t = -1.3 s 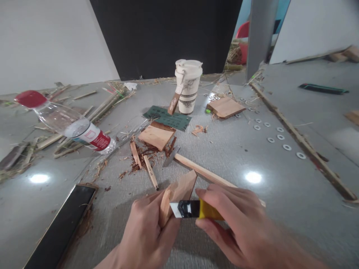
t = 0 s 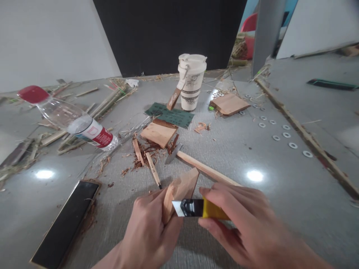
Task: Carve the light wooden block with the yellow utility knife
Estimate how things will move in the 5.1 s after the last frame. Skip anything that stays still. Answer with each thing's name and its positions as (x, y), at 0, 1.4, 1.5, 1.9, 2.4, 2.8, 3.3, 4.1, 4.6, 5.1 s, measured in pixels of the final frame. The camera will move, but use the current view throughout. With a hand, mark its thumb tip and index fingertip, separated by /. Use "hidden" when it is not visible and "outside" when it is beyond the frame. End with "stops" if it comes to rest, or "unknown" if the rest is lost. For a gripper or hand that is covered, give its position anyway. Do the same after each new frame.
light wooden block: (179, 193) (183, 196) (183, 196) (181, 195) (185, 203) (183, 206) (187, 230) (180, 239) (175, 246) (165, 224)
yellow utility knife: (205, 208) (210, 209) (209, 209) (210, 203) (224, 180) (213, 185) (205, 189) (214, 167) (196, 164) (190, 149)
wooden-handled hammer: (210, 173) (210, 173) (210, 173) (210, 173) (210, 173) (210, 173) (210, 173) (209, 171) (230, 152) (230, 152)
left hand: (175, 206)/(172, 224) (180, 212)/(176, 228) (180, 212)/(175, 229) (180, 208)/(177, 225) (185, 212)/(176, 232) (188, 213)/(187, 225) outside/(191, 180) unknown
right hand: (207, 214)/(205, 207) (209, 216)/(210, 207) (209, 215)/(209, 207) (208, 208)/(207, 193) (217, 184)/(221, 175) (209, 191)/(209, 183) (198, 193)/(194, 189) (206, 173)/(218, 170) (190, 165)/(194, 161) (186, 152)/(190, 149)

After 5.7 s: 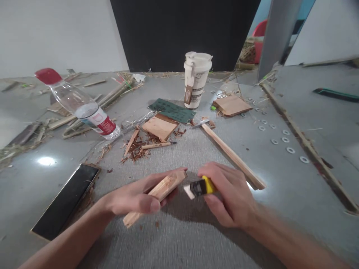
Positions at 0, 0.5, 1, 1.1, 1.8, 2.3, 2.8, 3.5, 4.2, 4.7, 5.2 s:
light wooden block: (157, 196) (156, 194) (158, 194) (158, 194) (160, 201) (157, 184) (162, 190) (177, 202) (164, 193) (166, 197) (163, 190)
yellow utility knife: (205, 186) (195, 188) (195, 192) (197, 191) (202, 184) (209, 174) (194, 188) (258, 132) (195, 188) (204, 185) (213, 170)
left hand: (167, 212)/(189, 189) (164, 196)/(186, 166) (167, 197)/(187, 165) (167, 195)/(187, 165) (173, 205)/(190, 178) (159, 175)/(175, 153) (172, 184)/(179, 155) (179, 228)/(191, 167) (171, 192)/(182, 157) (174, 196)/(187, 162) (170, 189)/(177, 153)
right hand: (204, 193)/(199, 183) (194, 198)/(190, 180) (193, 207)/(191, 184) (193, 206)/(192, 182) (203, 179)/(204, 165) (202, 179)/(201, 169) (189, 198)/(192, 185) (246, 135)/(241, 136) (190, 199)/(192, 187) (197, 196)/(203, 178) (206, 176)/(207, 169)

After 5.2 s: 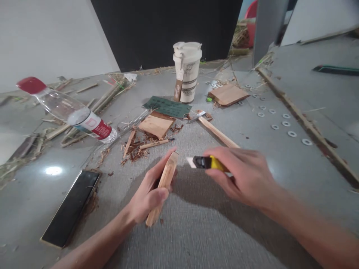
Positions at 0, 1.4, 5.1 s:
light wooden block: (163, 188) (186, 221) hidden
yellow utility knife: (211, 163) (243, 128) (187, 209)
left hand: (168, 186)/(175, 150) (162, 249)/(204, 187) unknown
right hand: (205, 170)/(206, 163) (232, 134)/(231, 133) (184, 225)/(186, 202)

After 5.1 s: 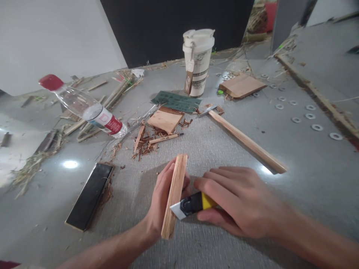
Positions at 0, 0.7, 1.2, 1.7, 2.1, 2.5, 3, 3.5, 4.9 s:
light wooden block: hidden hidden hidden (162, 183) (166, 181) (175, 185) (178, 187) (177, 185) (175, 184)
yellow utility knife: (200, 202) (204, 203) (205, 190) (228, 151) (206, 199) (202, 202) (208, 195) stops
right hand: (198, 217)/(198, 196) (200, 221)/(203, 195) (200, 202)/(206, 184) (222, 155)/(223, 150) (202, 212)/(205, 192) (198, 215)/(204, 196) (204, 212)/(209, 189) (204, 208)/(208, 188) (201, 212)/(207, 190)

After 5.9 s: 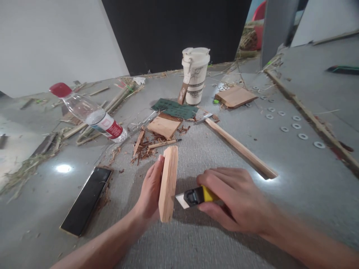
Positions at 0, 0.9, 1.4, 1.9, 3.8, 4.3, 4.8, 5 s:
light wooden block: (168, 184) (190, 218) hidden hidden hidden (177, 194) (170, 199) (177, 184)
yellow utility knife: (202, 195) (242, 135) (202, 201) (236, 139) (204, 200) (208, 189) (216, 150) (217, 151)
left hand: (166, 156)/(174, 162) (180, 170)/(182, 173) unknown
right hand: (198, 208)/(204, 196) (234, 141)/(234, 143) (200, 215)/(203, 199) (227, 146)/(229, 148) (199, 219)/(201, 198) (204, 201)/(207, 187) (210, 151)/(213, 151) (210, 153)/(212, 153)

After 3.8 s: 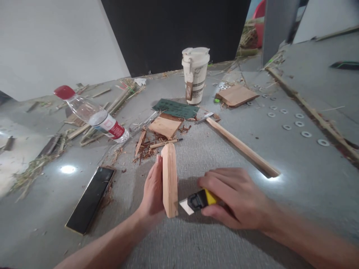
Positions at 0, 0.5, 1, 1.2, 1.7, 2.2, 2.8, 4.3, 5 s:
light wooden block: hidden (178, 193) (171, 198) (178, 182) (176, 177) (173, 177) (172, 179) (176, 182) (175, 184)
yellow utility knife: (205, 198) (208, 187) (217, 148) (218, 150) (220, 147) (219, 149) (218, 150) stops
right hand: (200, 216)/(202, 196) (205, 198)/(208, 185) (211, 149)/(214, 149) (211, 152)/(213, 152) (214, 149)/(216, 150) (214, 150)/(215, 151) (211, 152)/(214, 154) stops

